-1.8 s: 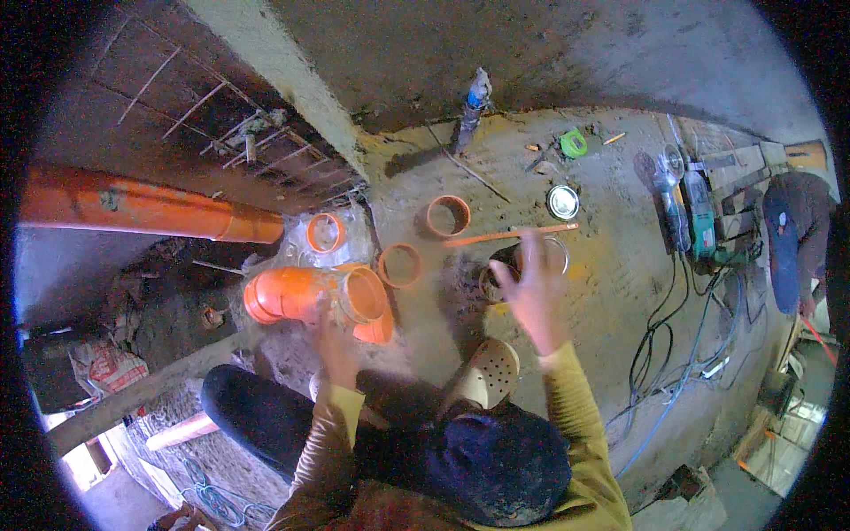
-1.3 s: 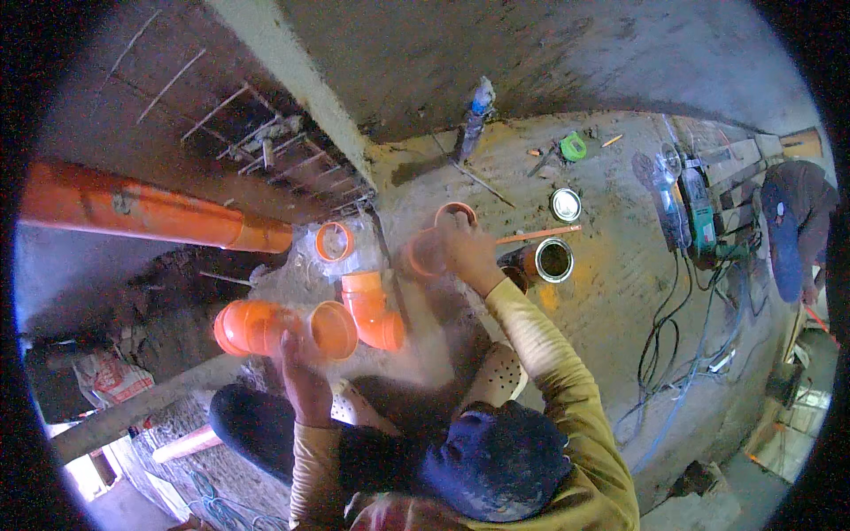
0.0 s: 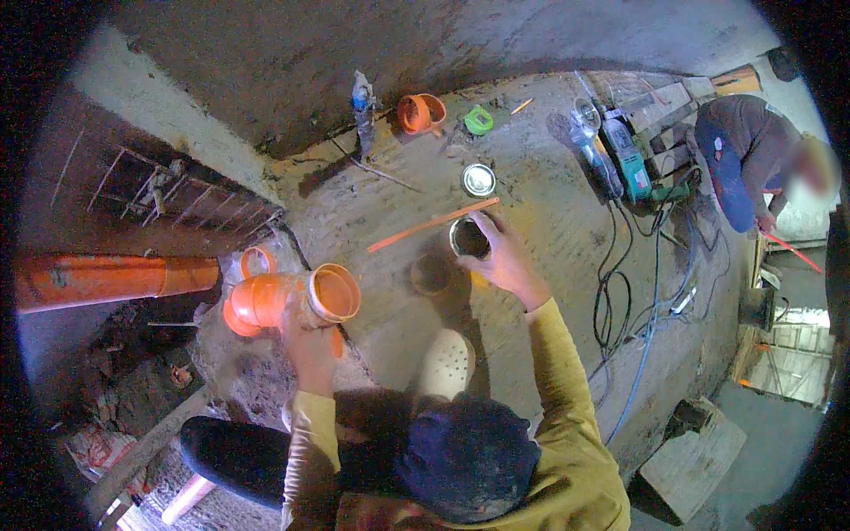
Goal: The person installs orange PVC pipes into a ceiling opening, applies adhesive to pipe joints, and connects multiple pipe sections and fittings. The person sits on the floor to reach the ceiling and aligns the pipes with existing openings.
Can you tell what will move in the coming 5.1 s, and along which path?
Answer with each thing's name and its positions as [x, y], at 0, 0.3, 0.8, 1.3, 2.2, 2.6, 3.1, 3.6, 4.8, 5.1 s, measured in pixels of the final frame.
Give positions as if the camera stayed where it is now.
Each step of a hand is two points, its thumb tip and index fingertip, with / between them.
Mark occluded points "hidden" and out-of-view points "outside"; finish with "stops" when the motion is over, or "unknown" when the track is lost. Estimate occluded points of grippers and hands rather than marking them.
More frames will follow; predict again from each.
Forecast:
orange PVC elbow pipe assembly: [286, 300] [306, 283] [319, 263] [323, 249] [326, 231] [327, 229] [321, 242] [324, 255] [321, 263] [320, 252]
thin wire-handled glue applicator: hidden hidden hidden [491, 244] [442, 264] [436, 274] [419, 269] [424, 261] [417, 268] [446, 264]
left hand: [324, 312]/[302, 288] [342, 299]/[315, 275] [341, 273]/[336, 262] [356, 265]/[331, 248] [361, 256]/[332, 232] [353, 248]/[330, 228] [341, 251]/[332, 240] [345, 262]/[337, 256] [333, 264]/[333, 262] [345, 251]/[344, 250]
right hand: [470, 256]/[478, 214] [496, 242]/[497, 229] [473, 268]/[467, 256] [508, 261]/[501, 244] [460, 280]/[452, 270] [456, 282]/[451, 272] [442, 286]/[436, 271] [440, 283]/[437, 264] [434, 285]/[429, 271] [461, 277]/[460, 264]

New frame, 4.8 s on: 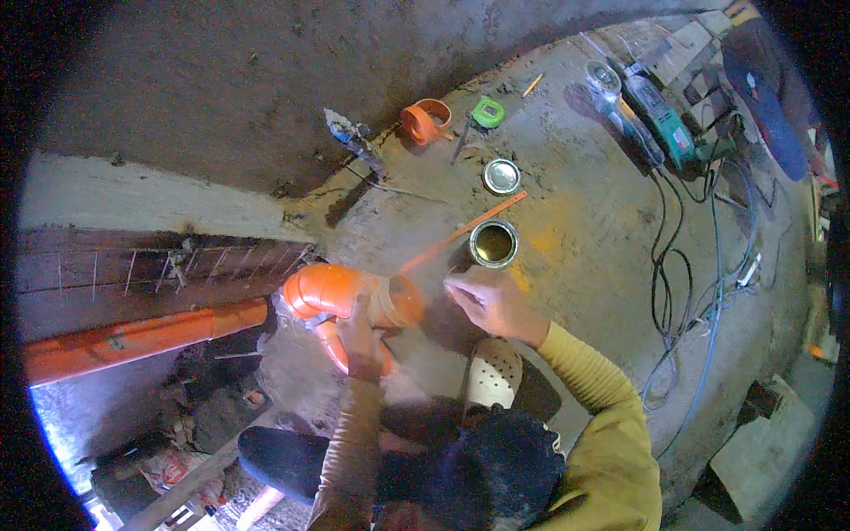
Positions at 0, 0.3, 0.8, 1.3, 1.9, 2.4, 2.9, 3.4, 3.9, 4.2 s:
orange PVC elbow pipe assembly: [345, 293] [342, 282] [350, 266] [368, 294] stops
thin wire-handled glue applicator: [433, 285] [464, 275] [508, 236] [500, 232] [493, 224] [521, 264] [505, 294] [511, 287] stops
left hand: [358, 291]/[362, 287] [369, 277]/[371, 273] [378, 260]/[371, 255] [385, 298]/[378, 293] [476, 303]/[453, 263] [467, 311]/[449, 269] [467, 323]/[450, 271] [467, 321]/[454, 281] [465, 316]/[468, 308] [459, 313]/[460, 309]
right hand: [453, 300]/[447, 286] [480, 287]/[480, 272] [523, 243]/[519, 229] [514, 245]/[514, 236] [507, 243]/[507, 235] [545, 271]/[545, 264] [541, 292]/[538, 287] [544, 290]/[542, 283] stops

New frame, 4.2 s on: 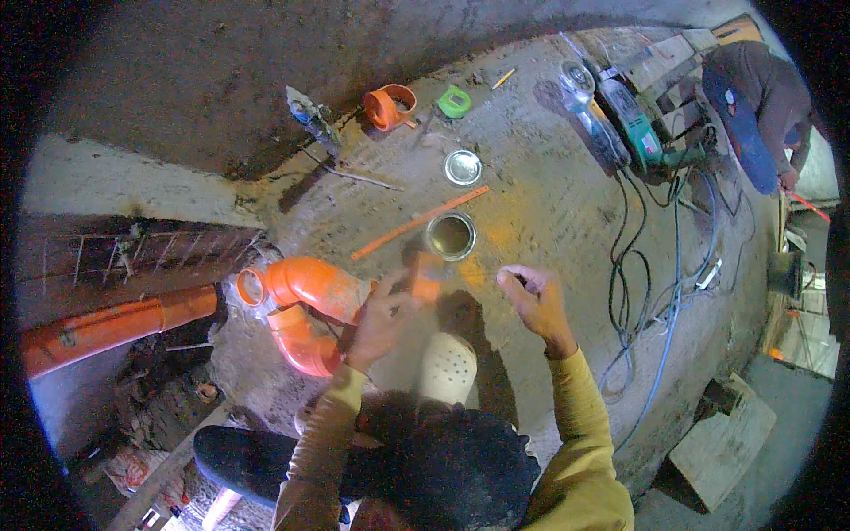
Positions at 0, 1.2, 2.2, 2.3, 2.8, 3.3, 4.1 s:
short orange PVC pipe piece: [424, 277] [425, 289] [424, 289] [425, 289] [422, 287] [423, 286] [428, 302]
thin wire-handled glue applicator: [469, 276] [479, 242] [466, 280] [464, 281] [465, 276] [465, 293] [473, 269]
right hand: [501, 280]/[499, 274] [497, 249]/[503, 244] [505, 283]/[502, 279] [501, 287]/[499, 284] [500, 280]/[499, 282] [502, 297]/[503, 297] [504, 275]/[502, 269]

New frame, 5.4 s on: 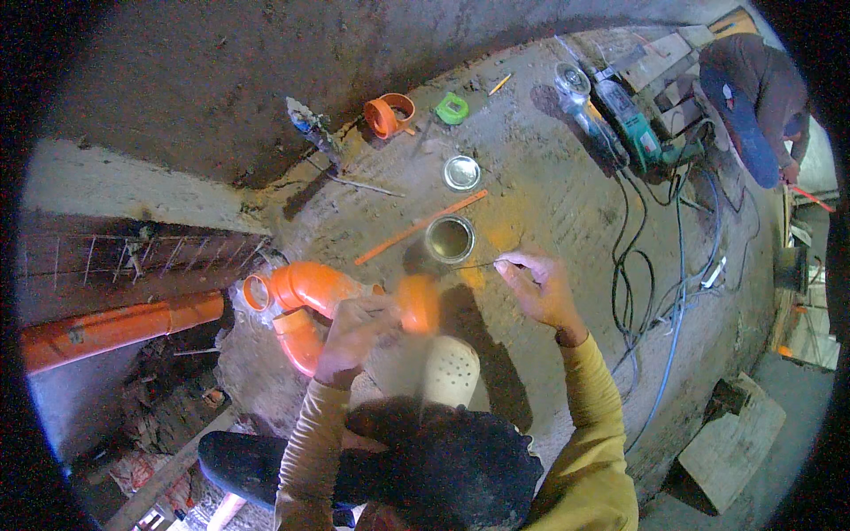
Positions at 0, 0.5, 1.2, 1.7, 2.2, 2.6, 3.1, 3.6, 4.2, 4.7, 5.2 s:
short orange PVC pipe piece: [417, 305] [412, 295] [404, 266] [430, 314] [397, 306] [394, 312] [394, 311] [408, 294] [394, 301] [383, 301] [385, 307]
left hand: [395, 309]/[404, 310] [372, 294]/[386, 284] [411, 308]/[407, 291] [332, 316]/[334, 278] [330, 305]/[343, 283] [331, 311]/[345, 287] [335, 310]/[345, 289] [330, 307]/[340, 279] [332, 310]/[343, 281] stops
right hand: [502, 271]/[500, 263] [494, 248]/[496, 226] [409, 285]/[413, 258] [431, 338]/[441, 286] [399, 329]/[400, 283] [394, 338]/[396, 294] [387, 333]/[395, 298] [395, 314]/[405, 279] [392, 322]/[402, 283] [380, 315]/[390, 282] [387, 320]/[391, 283]

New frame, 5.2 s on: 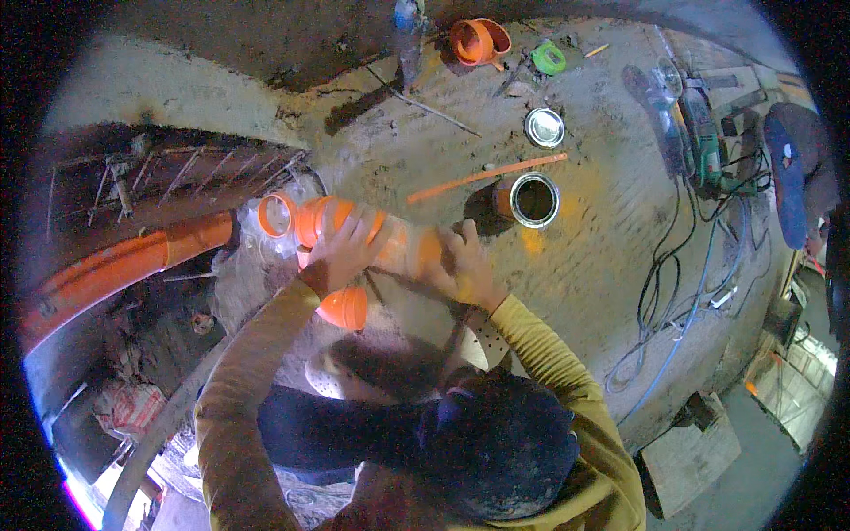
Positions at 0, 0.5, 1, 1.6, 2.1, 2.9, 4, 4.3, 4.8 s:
short orange PVC pipe piece: [430, 254] [429, 252] [429, 250] [431, 253] [430, 250] [429, 247] [429, 235] stops
right hand: [430, 268]/[441, 227] [430, 271]/[434, 232] [424, 269]/[434, 228] [433, 275]/[429, 234] [429, 262]/[431, 223] [425, 239]/[436, 226] [440, 225]/[441, 205] [432, 227]/[435, 209] [425, 233]/[434, 212]

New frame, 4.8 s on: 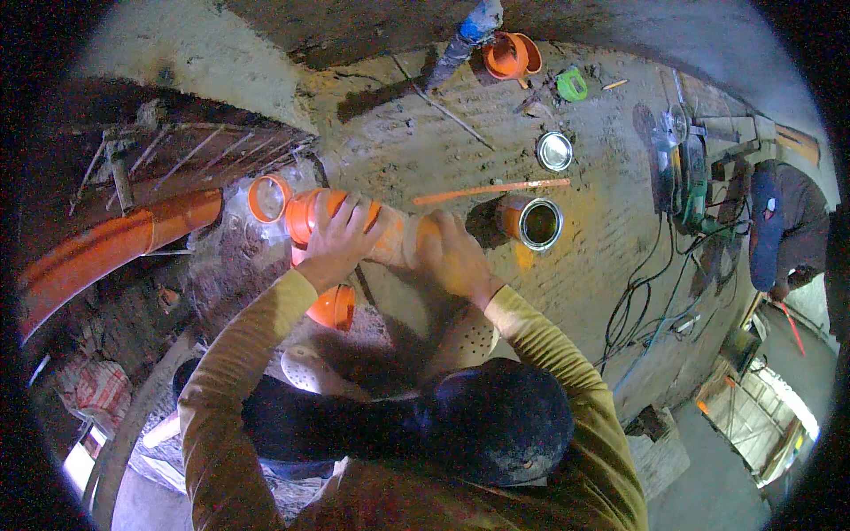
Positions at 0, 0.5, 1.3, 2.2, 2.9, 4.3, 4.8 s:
orange PVC elbow pipe assembly: [355, 227] [359, 227] [366, 256] [423, 313] [436, 312] [506, 233] [618, 29]
short orange PVC pipe piece: [428, 239] [426, 245] [441, 246] hidden hidden [515, 100] hidden
left hand: [365, 233]/[379, 210] [363, 232]/[382, 209] [375, 275]/[388, 222] [425, 327]/[407, 288] [430, 321]/[432, 288] [501, 304]/[463, 209] [543, 82]/[487, 15]
right hand: [426, 238]/[436, 217] [424, 239]/[429, 227] [439, 254]/[448, 221] [471, 271]/[478, 256] [483, 276]/[484, 263] [499, 261]/[526, 187] unknown

